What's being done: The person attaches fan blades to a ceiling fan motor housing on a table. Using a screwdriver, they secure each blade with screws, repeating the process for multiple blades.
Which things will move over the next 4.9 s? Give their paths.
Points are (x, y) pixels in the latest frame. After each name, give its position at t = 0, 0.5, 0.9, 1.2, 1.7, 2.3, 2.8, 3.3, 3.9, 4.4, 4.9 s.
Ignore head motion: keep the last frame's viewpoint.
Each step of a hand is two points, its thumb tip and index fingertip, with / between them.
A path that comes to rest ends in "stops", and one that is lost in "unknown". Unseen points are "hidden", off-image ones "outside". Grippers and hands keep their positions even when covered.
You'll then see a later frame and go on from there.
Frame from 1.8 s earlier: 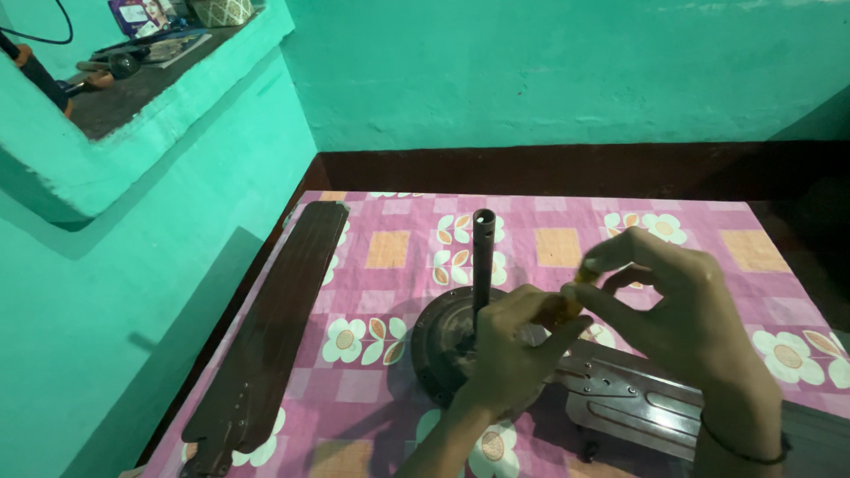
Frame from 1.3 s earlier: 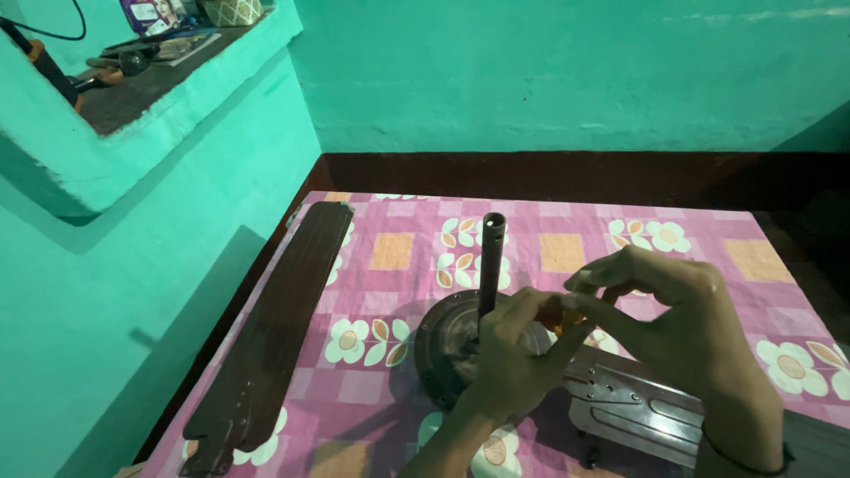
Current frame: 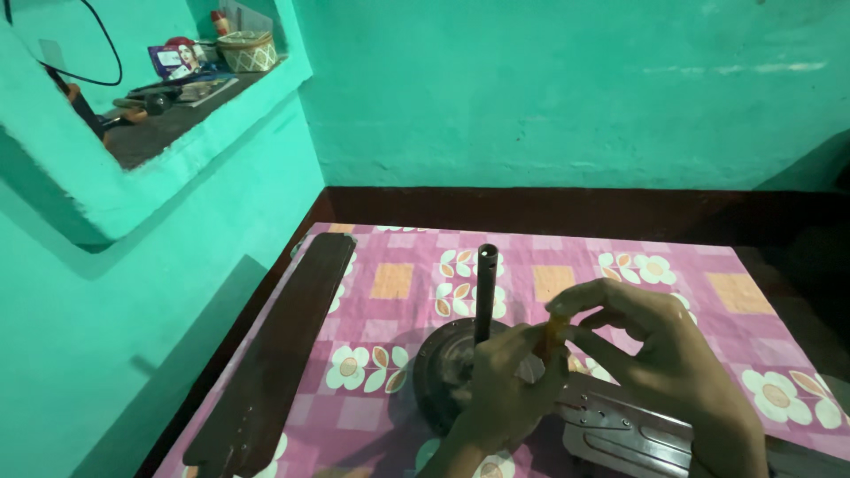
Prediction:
right hand: (573, 340)/(560, 314) (562, 342)/(573, 324) (572, 346)/(587, 327) (575, 341)/(579, 324) (577, 340)/(578, 320) (577, 343)/(577, 326) (576, 349)/(578, 334) (571, 343)/(570, 322) (568, 357)/(574, 337) (570, 360)/(579, 334) (558, 351)/(582, 333)

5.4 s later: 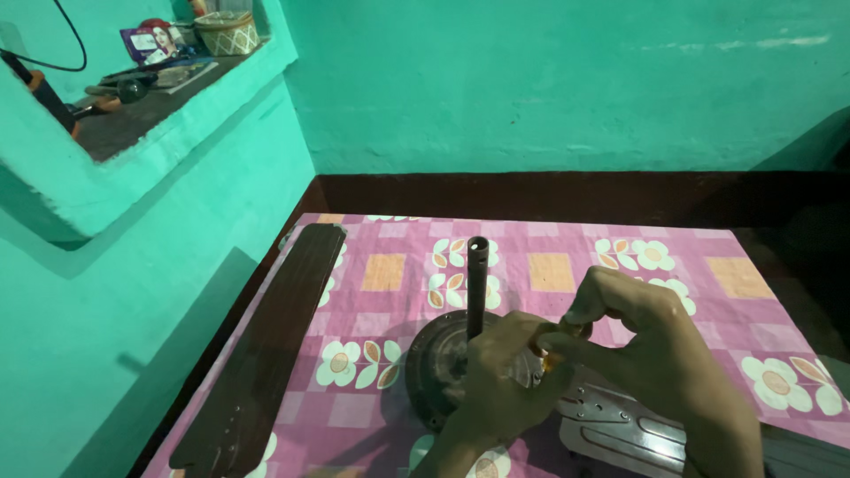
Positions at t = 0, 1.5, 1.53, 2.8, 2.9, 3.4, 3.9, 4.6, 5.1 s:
yellow-handled screwdriver: (549, 357) (536, 337) (536, 340) (550, 358) (552, 357) (544, 362) (551, 362) (545, 370) (542, 367)
left hand: (568, 362)/(562, 334) (545, 351)/(543, 336) (545, 353)/(545, 337) (552, 367)/(556, 352) (549, 365)/(556, 349) (535, 374)/(542, 357) (542, 368)/(554, 353) (546, 367)/(558, 353) (551, 375)/(555, 368)
right hand: (549, 344)/(573, 326) (539, 338)/(538, 317) (539, 340)/(538, 318) (556, 341)/(553, 308) (554, 338)/(556, 306) (532, 335)/(550, 322) (543, 321)/(565, 324) (550, 328)/(567, 318) (546, 337)/(558, 323)

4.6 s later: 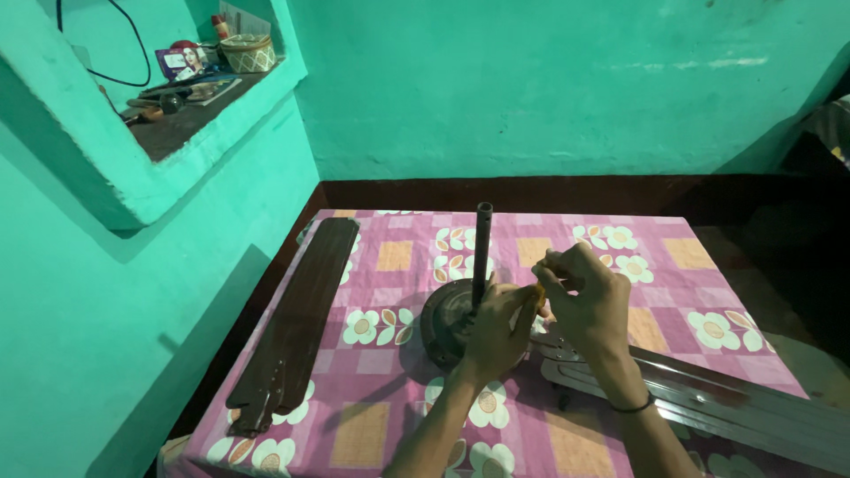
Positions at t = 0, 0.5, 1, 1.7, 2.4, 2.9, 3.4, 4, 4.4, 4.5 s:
yellow-handled screwdriver: (537, 303) (535, 300) (537, 301) (539, 308) (584, 320) (576, 327) (579, 339) (569, 342) stops
brown fan blade: (693, 396) (693, 396) (693, 396) (693, 396) (703, 408) (703, 328) (696, 289) (629, 243) (555, 220) (549, 218)
left hand: (538, 300)/(546, 292) (541, 306)/(545, 304) (539, 306)/(547, 313) (535, 314)/(537, 299) (484, 310)/(480, 302) (483, 308)/(474, 305) (488, 318)/(481, 300) (490, 321)/(474, 305) (493, 321)/(466, 309) (492, 315)/(464, 315)
right hand: (540, 270)/(552, 262) (537, 276)/(546, 266) (536, 268)/(552, 258) (541, 281)/(554, 267) (589, 283)/(601, 259) (578, 290)/(588, 262) (565, 289)/(569, 261) (558, 295)/(565, 271) stops

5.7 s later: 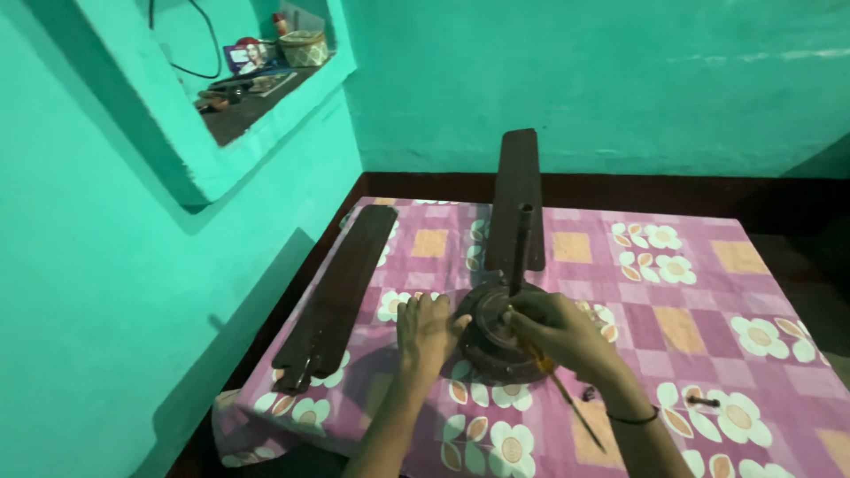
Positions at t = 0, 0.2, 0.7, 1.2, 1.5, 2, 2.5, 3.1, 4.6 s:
yellow-handled screwdriver: (551, 372) (503, 373) (396, 343) (379, 336) (376, 336) (384, 315) (399, 264) (469, 212) (684, 362)
brown fan blade: (340, 292) (340, 292) (318, 282) (323, 272) (321, 268) (328, 241) (342, 194) (423, 134) (751, 266)
left hand: (474, 312)/(443, 306) (433, 309)/(416, 303) (346, 324)/(301, 288) (353, 327)/(308, 280) (353, 319)/(313, 277) (360, 302)/(321, 258) (374, 248)/(324, 186) (449, 205)/(406, 130) (666, 335)/(664, 253)
right hand: (512, 319)/(508, 324) (469, 313)/(463, 308) (380, 298)/(374, 311) (363, 301)/(362, 308) (357, 302)/(357, 308) (365, 272)/(369, 273) (377, 212)/(379, 216) (456, 159)/(457, 167) (708, 293)/(715, 300)

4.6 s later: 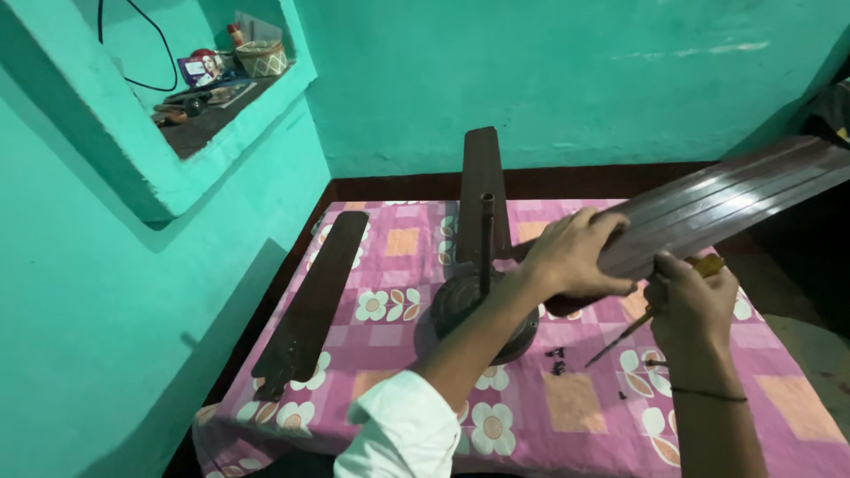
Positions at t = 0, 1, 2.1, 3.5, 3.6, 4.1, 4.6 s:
yellow-handled screwdriver: (647, 316) (639, 373) (644, 376) (644, 377) (645, 378) (652, 397) (605, 367)
brown fan blade: (482, 193) (482, 193) (479, 190) (438, 200) stops
brown fan blade: (691, 215) (690, 301) (687, 310) (682, 319) (683, 316) (686, 324) (677, 322)
left hand: (629, 293)/(622, 219) (521, 298)/(521, 301) (501, 302)/(500, 287) (527, 318)/(527, 310) (543, 331)/(540, 310) (548, 324)/(540, 322) (543, 326)/(537, 324)
right hand: (662, 251)/(669, 257) (659, 321)/(670, 324) (666, 325)/(676, 328) (668, 331)/(683, 335) (670, 333)/(688, 338) (676, 348)/(666, 356) (572, 354)/(575, 360)

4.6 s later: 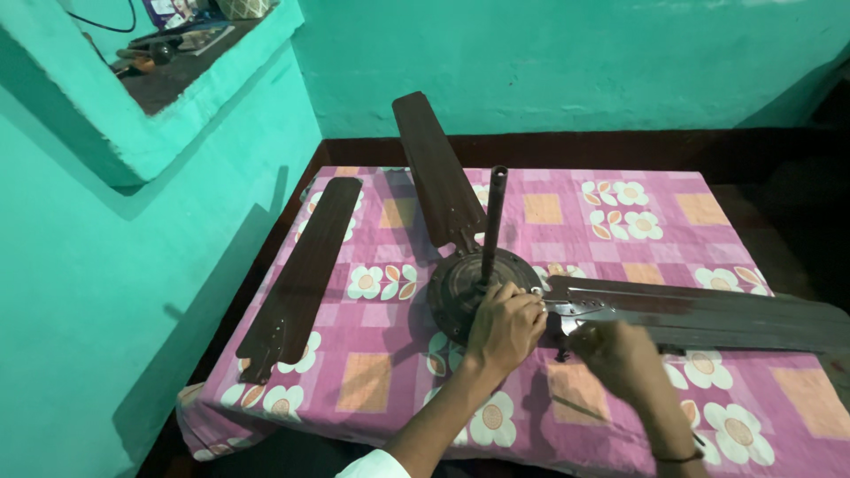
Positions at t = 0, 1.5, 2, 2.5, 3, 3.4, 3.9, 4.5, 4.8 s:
yellow-handled screwdriver: (608, 356) (575, 338) (617, 354) (623, 343) (616, 332) (615, 326) (602, 307) (565, 285) (566, 282)
brown fan blade: (693, 316) (681, 315) (684, 316) (685, 318) (673, 315) stops
small dark screw: hidden (550, 328) hidden hidden hidden hidden hidden (540, 293) (541, 291)
left hand: (545, 314)/(539, 311) (547, 325)/(555, 319) (569, 352)/(575, 368) (586, 328)/(596, 347) (587, 322)/(596, 345) (586, 327)/(589, 351) (589, 328)/(590, 355) (593, 329)/(581, 355) (591, 335)/(583, 354)
right hand: (574, 341)/(576, 348) (547, 346)/(553, 323) (581, 316)/(578, 307) (583, 301)/(586, 297) (579, 301)/(575, 292) (581, 301)/(580, 289) (574, 299)/(570, 282) (553, 292)/(547, 281) (554, 290)/(549, 279)

